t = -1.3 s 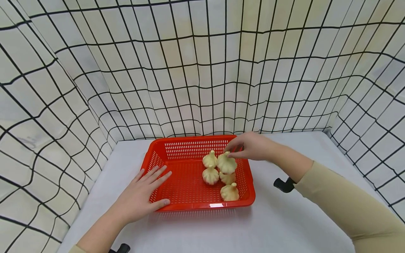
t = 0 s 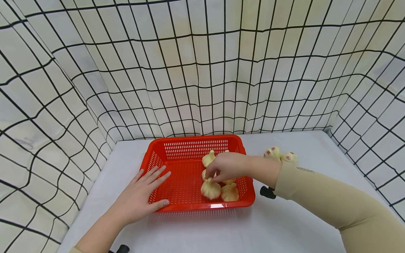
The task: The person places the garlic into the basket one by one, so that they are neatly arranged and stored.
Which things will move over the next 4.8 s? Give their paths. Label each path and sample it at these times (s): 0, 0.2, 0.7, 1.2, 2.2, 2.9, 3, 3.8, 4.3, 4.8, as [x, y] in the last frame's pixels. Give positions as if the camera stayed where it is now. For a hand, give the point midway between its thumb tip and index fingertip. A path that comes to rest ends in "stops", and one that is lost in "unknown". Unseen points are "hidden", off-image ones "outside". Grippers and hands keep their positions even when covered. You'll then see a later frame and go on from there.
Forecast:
right hand: [201, 182] [201, 185] [203, 189] [202, 183] [223, 158] [252, 152] [257, 152] [263, 151] [261, 152] [257, 155]

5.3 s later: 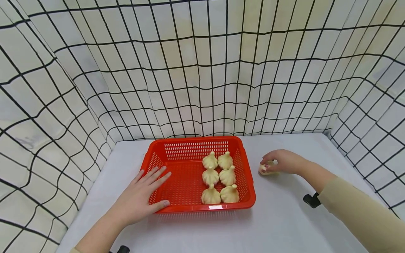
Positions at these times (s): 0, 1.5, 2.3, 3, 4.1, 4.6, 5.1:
cream garlic bulb: [268, 167] [275, 174] [276, 178] [277, 177] [278, 178] [278, 177] [277, 169]
right hand: [255, 168] [260, 176] [261, 181] [261, 178] [276, 171] [274, 169] [273, 161]

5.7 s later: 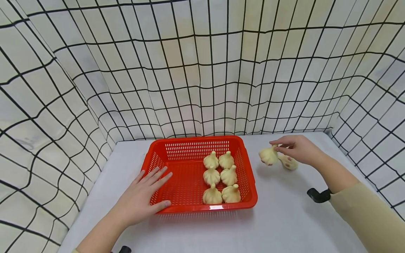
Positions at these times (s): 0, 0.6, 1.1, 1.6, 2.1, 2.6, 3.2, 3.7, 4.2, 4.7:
cream garlic bulb: [269, 156] [244, 142] [220, 144] [203, 148] [196, 156] [196, 162] stops
right hand: [264, 147] [238, 134] [211, 135] [192, 139] [186, 149] [184, 154] [186, 155] [186, 153] [189, 146] [201, 138]

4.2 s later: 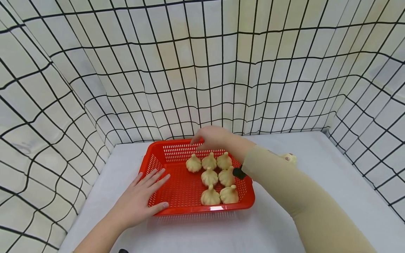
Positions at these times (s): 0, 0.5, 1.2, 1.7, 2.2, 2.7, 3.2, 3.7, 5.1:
right hand: [186, 148] [198, 139] [236, 140] [264, 149] [271, 155] [272, 158] [272, 160] [269, 161] [278, 162]

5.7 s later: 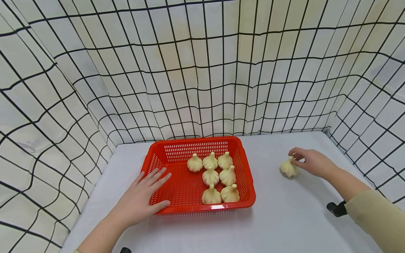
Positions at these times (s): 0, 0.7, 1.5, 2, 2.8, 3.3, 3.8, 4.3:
cream garlic bulb: [288, 168] [287, 166] [274, 150] [256, 144] [223, 142] [204, 152] [194, 164] [193, 174]
right hand: [282, 160] [279, 158] [268, 143] [249, 135] [216, 136] [196, 145] [186, 158] [184, 167]

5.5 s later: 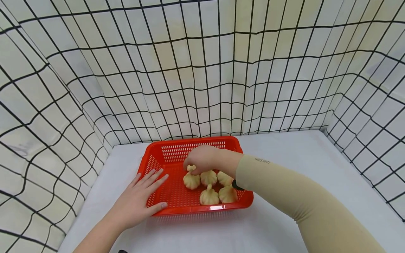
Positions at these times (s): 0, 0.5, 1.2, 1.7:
right hand: [181, 173] [182, 165] [197, 151] [219, 150]

